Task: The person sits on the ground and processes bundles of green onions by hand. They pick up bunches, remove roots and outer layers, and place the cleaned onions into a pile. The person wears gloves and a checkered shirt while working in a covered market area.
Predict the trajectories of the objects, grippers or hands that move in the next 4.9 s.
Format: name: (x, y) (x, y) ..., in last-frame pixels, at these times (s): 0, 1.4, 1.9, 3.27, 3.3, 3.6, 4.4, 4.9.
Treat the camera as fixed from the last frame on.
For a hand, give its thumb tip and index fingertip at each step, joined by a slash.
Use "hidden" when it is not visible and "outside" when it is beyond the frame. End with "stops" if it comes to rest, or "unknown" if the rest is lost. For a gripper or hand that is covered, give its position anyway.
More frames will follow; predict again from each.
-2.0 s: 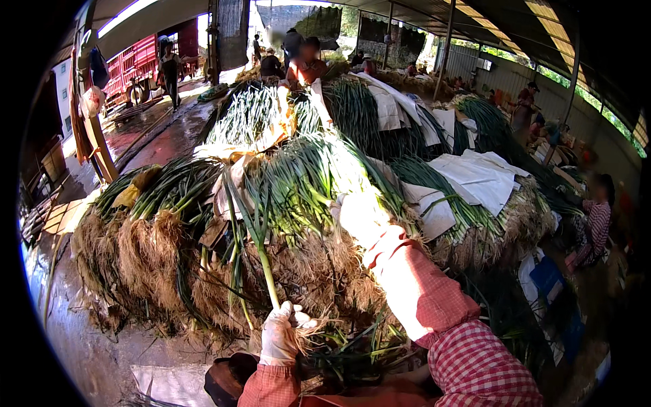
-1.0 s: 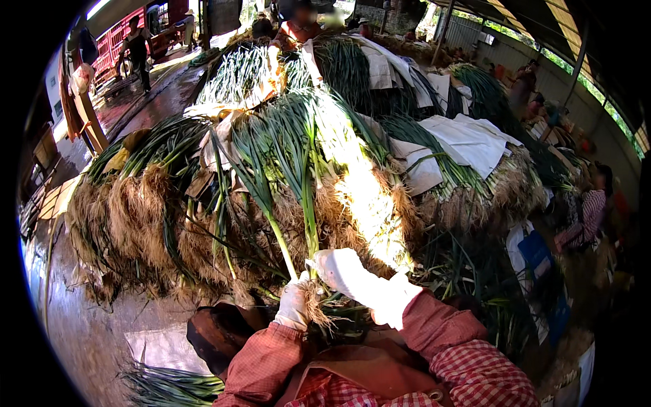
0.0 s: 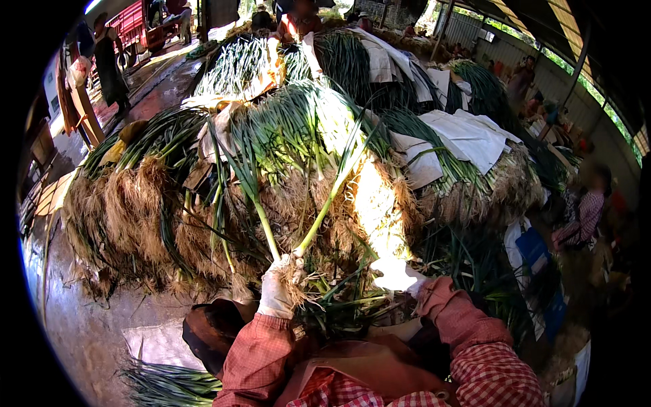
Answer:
bunch of green onions: (260, 211) (266, 203) (262, 213) (271, 222) (271, 222) (264, 218) (260, 218) (271, 220)
left hand: (286, 258)/(296, 256) (287, 248)/(301, 247) (294, 266)/(301, 266) (294, 262)/(301, 272) (293, 262)/(300, 272) (283, 258)/(292, 272) (281, 257)/(288, 269) (304, 268)/(308, 269)
right hand: (359, 275)/(357, 267) (298, 246)/(304, 247) (291, 264)/(296, 259) (313, 273)/(315, 280) (315, 275)/(317, 279) (319, 316)/(327, 316) (306, 319)/(304, 319) (319, 269)/(317, 272)

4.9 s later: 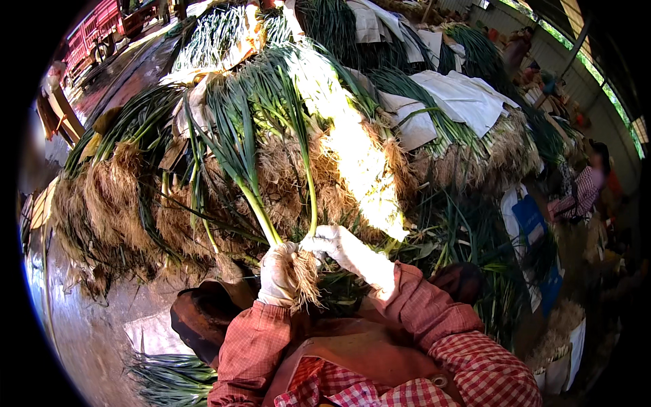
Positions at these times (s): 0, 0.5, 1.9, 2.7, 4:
bunch of green onions: (250, 193) (254, 196) (240, 177) (250, 188) (266, 184)
green onion with roots: hidden hidden (309, 123) (259, 177) hidden
left hand: (289, 244)/(294, 244) (302, 242)/(306, 241) (290, 232)/(297, 224) (293, 254)/(295, 248) (307, 284)/(313, 278)
right hand: (305, 244)/(304, 247) (326, 242)/(325, 244) (309, 195)/(306, 198) (328, 273)/(329, 272) (283, 103)/(289, 114)

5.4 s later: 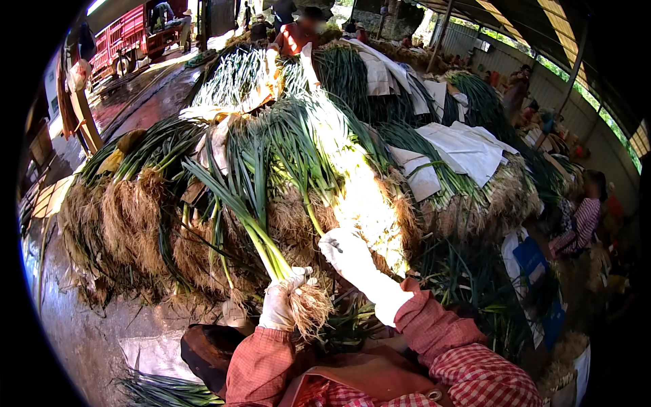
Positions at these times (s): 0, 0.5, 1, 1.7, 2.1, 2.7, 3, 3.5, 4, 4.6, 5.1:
bunch of green onions: (255, 229) (245, 233) (248, 232) (260, 243) (263, 248) (281, 256) (270, 276) (289, 254) (315, 247) (309, 245) (331, 235)
green onion with roots: hidden hidden (320, 221) (306, 222) (305, 225) (312, 246) (297, 261) hidden hidden hidden hidden
left hand: (297, 279)/(299, 272) (292, 284)/(294, 272) (289, 285)/(291, 278) (303, 300)/(305, 295) (297, 302)/(303, 296) (302, 314)/(309, 314) (316, 361)/(323, 353) (296, 307)/(306, 308) (333, 311)/(334, 309) (327, 307)/(330, 309) (373, 308)/(370, 307)
right hand: (316, 252)/(317, 248) (333, 211)/(332, 216) (335, 310)/(343, 308) (302, 287)/(303, 291) (314, 276)/(308, 284) (334, 291)/(325, 298) (307, 177)/(293, 181) (292, 279)/(291, 277) (359, 264)/(355, 269) (331, 242)/(332, 235) (354, 272)/(335, 265)

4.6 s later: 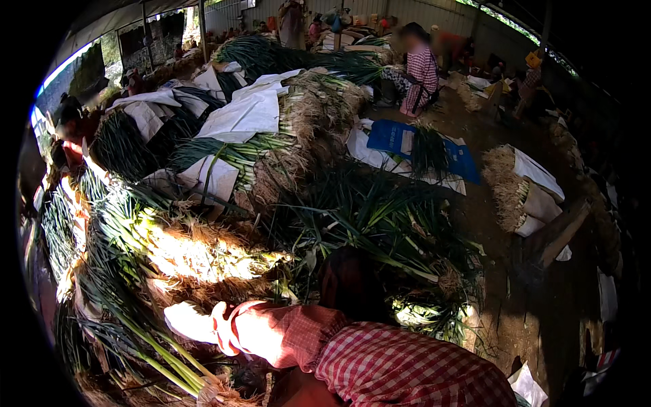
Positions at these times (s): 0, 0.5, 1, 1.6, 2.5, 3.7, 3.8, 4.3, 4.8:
bunch of green onions: (153, 346) (145, 335) (138, 348) (128, 358) (111, 354) (140, 347) (141, 345) (134, 356) (133, 344)
leafy green onion: hidden hidden hidden hidden hidden (153, 317) (152, 312) (206, 191) hidden
left hand: (207, 375)/(215, 372) (229, 352)/(234, 347) (183, 390)/(186, 378) (179, 396)/(175, 376) (157, 376)/(156, 370) (189, 362)/(190, 356) (192, 363)/(193, 356) (186, 372)/(185, 364) (182, 366)/(180, 358)
right hand: (186, 312)/(182, 306) (191, 338)/(186, 338) (176, 308)/(168, 313) (164, 329)/(167, 332) (257, 267)/(262, 272) (183, 343)/(196, 343) (174, 334)/(185, 335) (211, 248)/(215, 255) (176, 225)/(180, 221)

